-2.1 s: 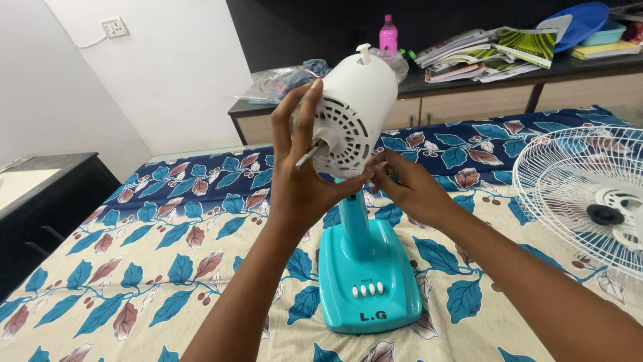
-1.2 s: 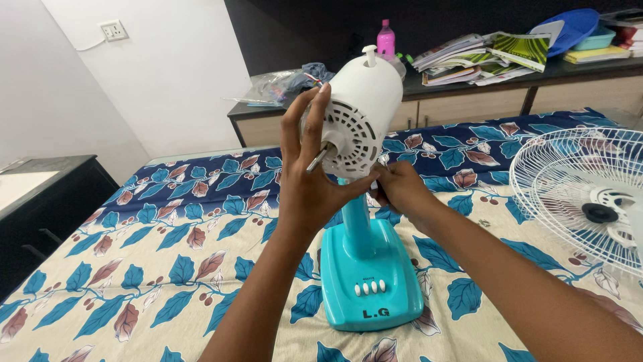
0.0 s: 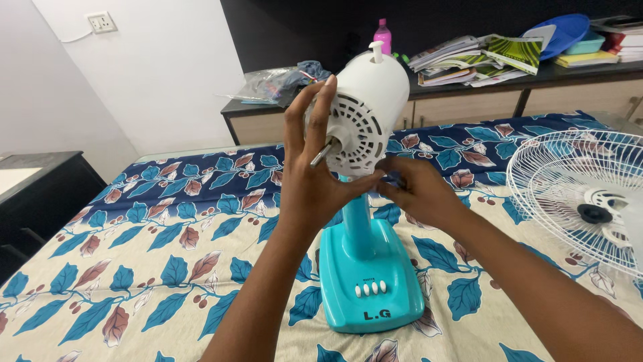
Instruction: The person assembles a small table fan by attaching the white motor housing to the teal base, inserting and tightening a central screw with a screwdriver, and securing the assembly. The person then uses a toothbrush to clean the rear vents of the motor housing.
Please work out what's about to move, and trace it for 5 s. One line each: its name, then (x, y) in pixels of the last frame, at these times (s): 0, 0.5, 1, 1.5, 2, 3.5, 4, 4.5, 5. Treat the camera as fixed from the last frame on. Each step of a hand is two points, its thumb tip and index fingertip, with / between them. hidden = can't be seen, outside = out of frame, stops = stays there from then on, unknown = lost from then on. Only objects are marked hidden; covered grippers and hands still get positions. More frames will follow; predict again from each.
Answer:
teal and white table fan: (356, 201) (355, 202) (358, 185) (355, 179) (366, 189) (370, 191) stops
green-handled screwdriver: (395, 180) (393, 183) (413, 185) (412, 164) (410, 143) (444, 149) (443, 152) (444, 152) (448, 157)
left hand: (385, 179)/(334, 85) (387, 179)/(336, 86) (386, 187)/(305, 98) (375, 187)/(360, 158) (390, 200)/(363, 162) (326, 92)/(368, 98) (326, 92)/(366, 98) (326, 93)/(334, 92) (306, 96)/(305, 72)
right hand: (380, 188)/(379, 174) (387, 188)/(383, 178) (383, 180)/(426, 114) (351, 147)/(401, 75) (372, 150)/(385, 111) (398, 149)/(411, 101) (401, 149)/(414, 101) (406, 145)/(417, 101) (406, 147)/(419, 104)

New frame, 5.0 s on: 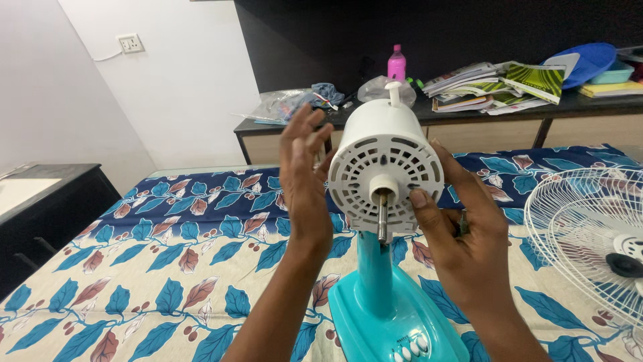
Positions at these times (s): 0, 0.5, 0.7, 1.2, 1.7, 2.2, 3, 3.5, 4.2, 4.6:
teal and white table fan: (375, 237) (379, 230) (381, 229) (384, 229) (387, 229) (384, 224) (375, 229) (372, 229) (367, 232) (365, 231)
green-handled screwdriver: (463, 227) (479, 233) (526, 244) (520, 284) (498, 298) stops
small metal screw: hidden hidden hidden hidden hidden hidden hidden (469, 246) (407, 166) (401, 161)
left hand: (308, 139)/(310, 107) (419, 223)/(338, 142) (422, 227)/(341, 147) (422, 226)/(342, 149) (426, 226)/(343, 148) (425, 224)/(344, 142) (422, 224)/(335, 139) (417, 224)/(333, 136) (420, 220)/(336, 137) (414, 215)/(330, 136)
right hand: (415, 196)/(430, 149) (424, 210)/(432, 163) (480, 231)/(478, 204) (499, 285)/(500, 263) (493, 270)/(496, 268) (506, 275)/(494, 267) (505, 285)/(509, 283) (477, 252)/(476, 245) (420, 179)/(418, 162) (412, 174)/(414, 152)

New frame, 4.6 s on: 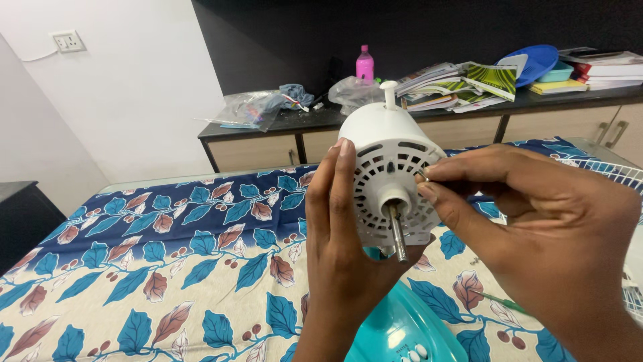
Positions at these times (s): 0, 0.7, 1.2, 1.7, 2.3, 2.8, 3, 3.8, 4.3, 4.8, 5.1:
green-handled screwdriver: (505, 303) (505, 303) (505, 303) (505, 303) (505, 303) (505, 303) (505, 303) (505, 303) (505, 303) (505, 303) (492, 305)
small metal screw: (422, 175) (397, 175) (389, 171) (388, 171) (388, 170) (388, 169) (389, 169) (393, 170) (390, 169) stops
left hand: (428, 229)/(341, 149) (422, 234)/(344, 151) (424, 231)/(345, 148) (425, 231)/(345, 151) (415, 225)/(345, 153) (419, 225)/(341, 153) (420, 226)/(340, 154) (424, 232)/(345, 157) (424, 227)/(345, 157) (421, 239)/(346, 156) (417, 245)/(344, 159)
right hand: (435, 189)/(437, 165) (408, 199)/(406, 173) (397, 190)/(403, 176) (396, 186)/(404, 172) (394, 187)/(400, 172) (395, 189)/(401, 175) (396, 188)/(398, 172) (397, 184)/(391, 136) (397, 178)/(391, 133) (478, 219)/(464, 202) (498, 310)/(491, 294)

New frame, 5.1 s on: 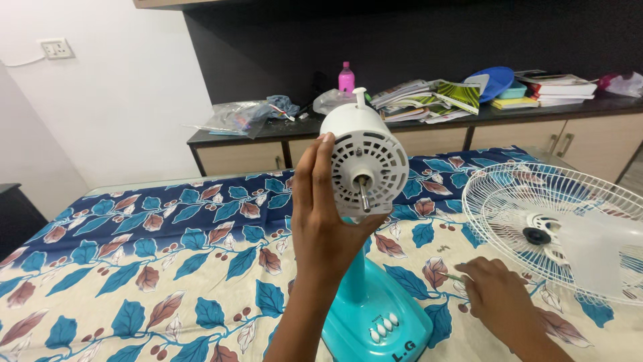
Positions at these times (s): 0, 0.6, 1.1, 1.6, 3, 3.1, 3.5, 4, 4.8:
teal and white table fan: (355, 218) (362, 228) (361, 233) (359, 249) (356, 244) (355, 247) (369, 277) (367, 270) (367, 269)
green-handled screwdriver: (457, 279) (484, 274) (537, 261) (547, 289) hidden hidden outside (603, 340) (528, 295)
left hand: (387, 215)/(329, 141) (395, 217)/(338, 144) (400, 223)/(335, 149) (400, 220)/(307, 146) (387, 251)/(363, 218) (391, 259)/(356, 215) (398, 260)/(356, 136) (393, 245)/(387, 138) (386, 241)/(390, 137)
right hand: (462, 283)/(457, 271) (470, 269)/(469, 262) (461, 208)/(469, 200) (426, 190)/(420, 169) (434, 226)/(431, 199) (438, 223)/(440, 198) (442, 227)/(444, 200) (437, 222)/(438, 194) (413, 215)/(429, 189)

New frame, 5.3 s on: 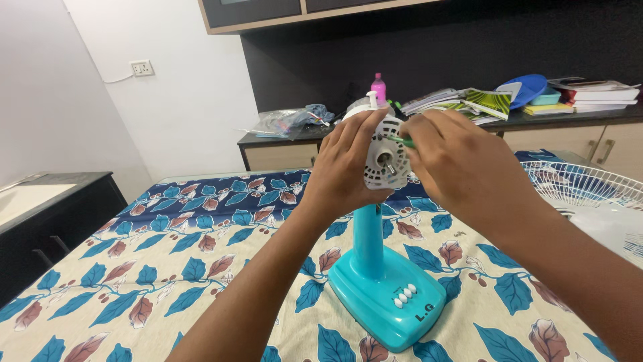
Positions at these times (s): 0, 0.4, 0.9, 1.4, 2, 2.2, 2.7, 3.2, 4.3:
left hand: (386, 194)/(383, 109) (387, 192)/(381, 112) (385, 193)/(381, 111) (387, 193)/(382, 114) (388, 193)/(382, 113) (383, 199)/(358, 104) (375, 204)/(357, 116) (374, 201)/(363, 116) (378, 202)/(365, 117)
right hand: (408, 158)/(414, 134) (398, 156)/(415, 140) (399, 151)/(423, 143) (400, 157)/(425, 150) (393, 155)/(425, 147) (394, 159)/(427, 150) (403, 160)/(413, 137) (407, 162)/(408, 143) (411, 163)/(399, 140)

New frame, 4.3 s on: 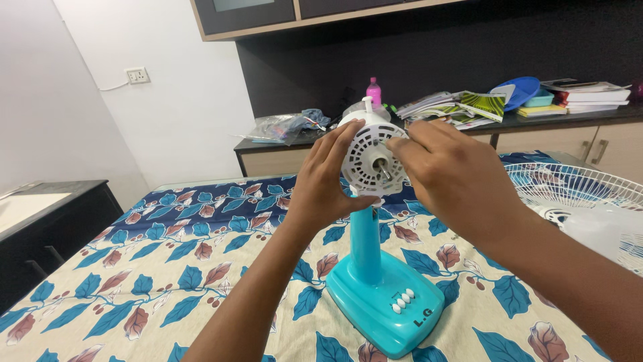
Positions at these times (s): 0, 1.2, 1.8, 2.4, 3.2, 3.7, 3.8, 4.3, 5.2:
green-handled screwdriver: (390, 144) (396, 144) (395, 145) (389, 143) (386, 143) (407, 144) (402, 144) (386, 143) (410, 138)
left hand: (376, 208)/(361, 123) (370, 212)/(365, 118) (366, 207)/(368, 116) stops
right hand: (408, 169)/(396, 146) (424, 172)/(405, 142) (423, 173)/(404, 146) (420, 167)/(400, 140) (419, 166)/(394, 138) (414, 169)/(388, 139) (413, 168)/(387, 139) (420, 166)/(393, 144) (409, 154)/(412, 136)

